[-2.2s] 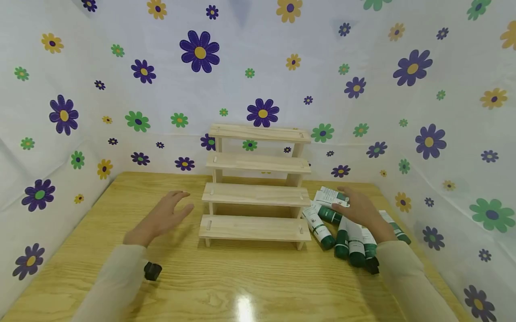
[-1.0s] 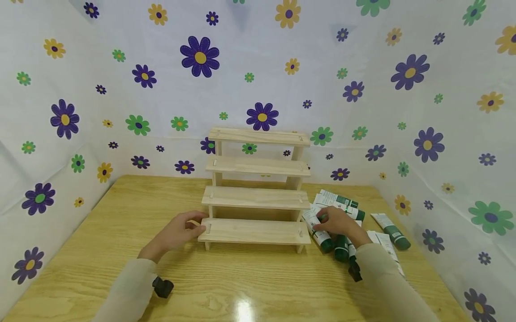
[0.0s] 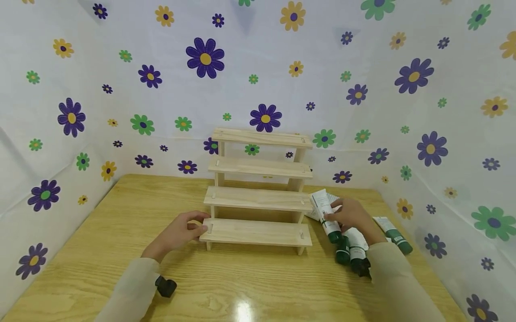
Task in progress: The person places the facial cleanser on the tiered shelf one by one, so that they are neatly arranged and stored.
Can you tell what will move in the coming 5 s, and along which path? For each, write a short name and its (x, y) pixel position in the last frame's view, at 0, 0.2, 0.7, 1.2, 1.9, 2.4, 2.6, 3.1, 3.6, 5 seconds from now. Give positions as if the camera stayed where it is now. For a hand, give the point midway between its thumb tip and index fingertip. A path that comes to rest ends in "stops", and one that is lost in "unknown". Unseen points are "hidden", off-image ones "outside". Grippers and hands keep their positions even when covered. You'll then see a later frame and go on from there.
large white cleanser tube with green cap: (326, 216) (329, 205) (335, 178) (327, 150) (300, 123) (292, 115) (288, 113) (278, 111) (273, 113) (272, 112)
right hand: (327, 211) (330, 202) (336, 175) (329, 148) (304, 125) (295, 116) (291, 113) (283, 111) (278, 112) (298, 121)

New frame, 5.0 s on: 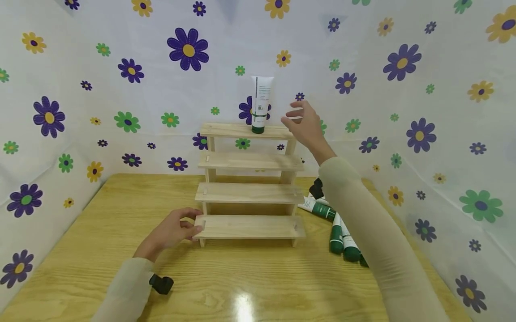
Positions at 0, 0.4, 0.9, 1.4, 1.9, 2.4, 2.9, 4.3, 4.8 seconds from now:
short white and green cleanser tube: (318, 207) (318, 207) (318, 207) (318, 207) (318, 207) (317, 208) (316, 208) (320, 168) (315, 158)
right hand: (287, 114) (305, 135) (316, 162) (315, 188) (315, 201) (318, 204) (316, 206) (323, 168) (319, 159)

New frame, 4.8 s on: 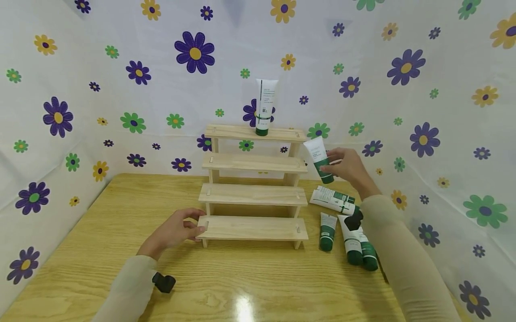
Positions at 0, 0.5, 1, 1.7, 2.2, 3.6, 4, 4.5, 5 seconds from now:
short white and green cleanser tube: (320, 160) (312, 150) (306, 144) (281, 138) (262, 139) (236, 140) (232, 141) stops
right hand: (322, 161) (314, 153) (308, 147) (284, 141) (267, 142) (240, 142) (237, 143) stops

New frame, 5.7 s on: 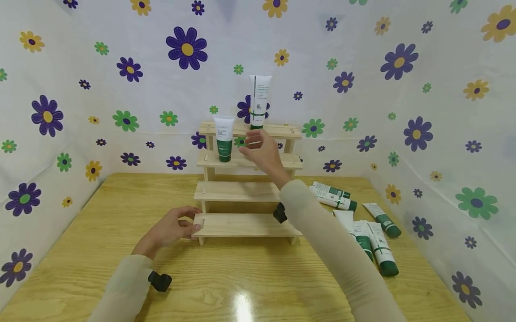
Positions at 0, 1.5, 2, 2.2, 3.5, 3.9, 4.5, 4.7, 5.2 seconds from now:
right hand: (245, 141) (305, 149) (312, 161) (317, 170) (333, 195) stops

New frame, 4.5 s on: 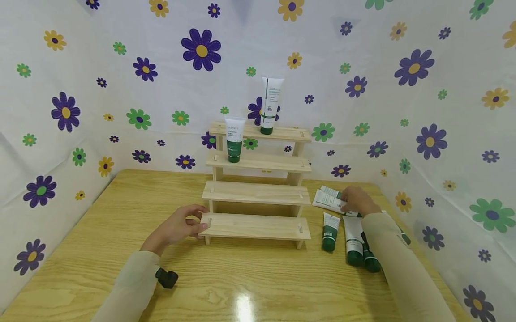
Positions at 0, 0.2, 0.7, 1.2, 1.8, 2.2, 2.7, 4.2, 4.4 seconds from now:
large white cleanser tube with green cap: (337, 203) (337, 203) (338, 201) (342, 187) (345, 167) (341, 154) (326, 141) (284, 136) (282, 137)
right hand: (340, 204) (340, 205) (340, 201) (343, 189) (346, 169) (341, 156) (327, 144) (286, 140) (284, 141)

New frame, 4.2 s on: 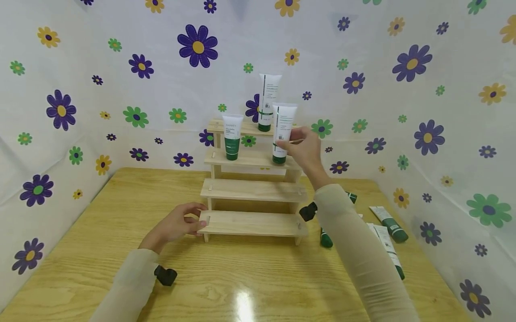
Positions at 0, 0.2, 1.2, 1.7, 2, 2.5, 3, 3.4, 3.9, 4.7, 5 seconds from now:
large white cleanser tube with green cap: (282, 133) (280, 134) (268, 134) stops
right hand: (284, 138) (282, 138) (271, 138) (269, 138) (269, 138) (268, 138) (268, 138) (268, 138) (284, 140) (315, 162) (319, 179)

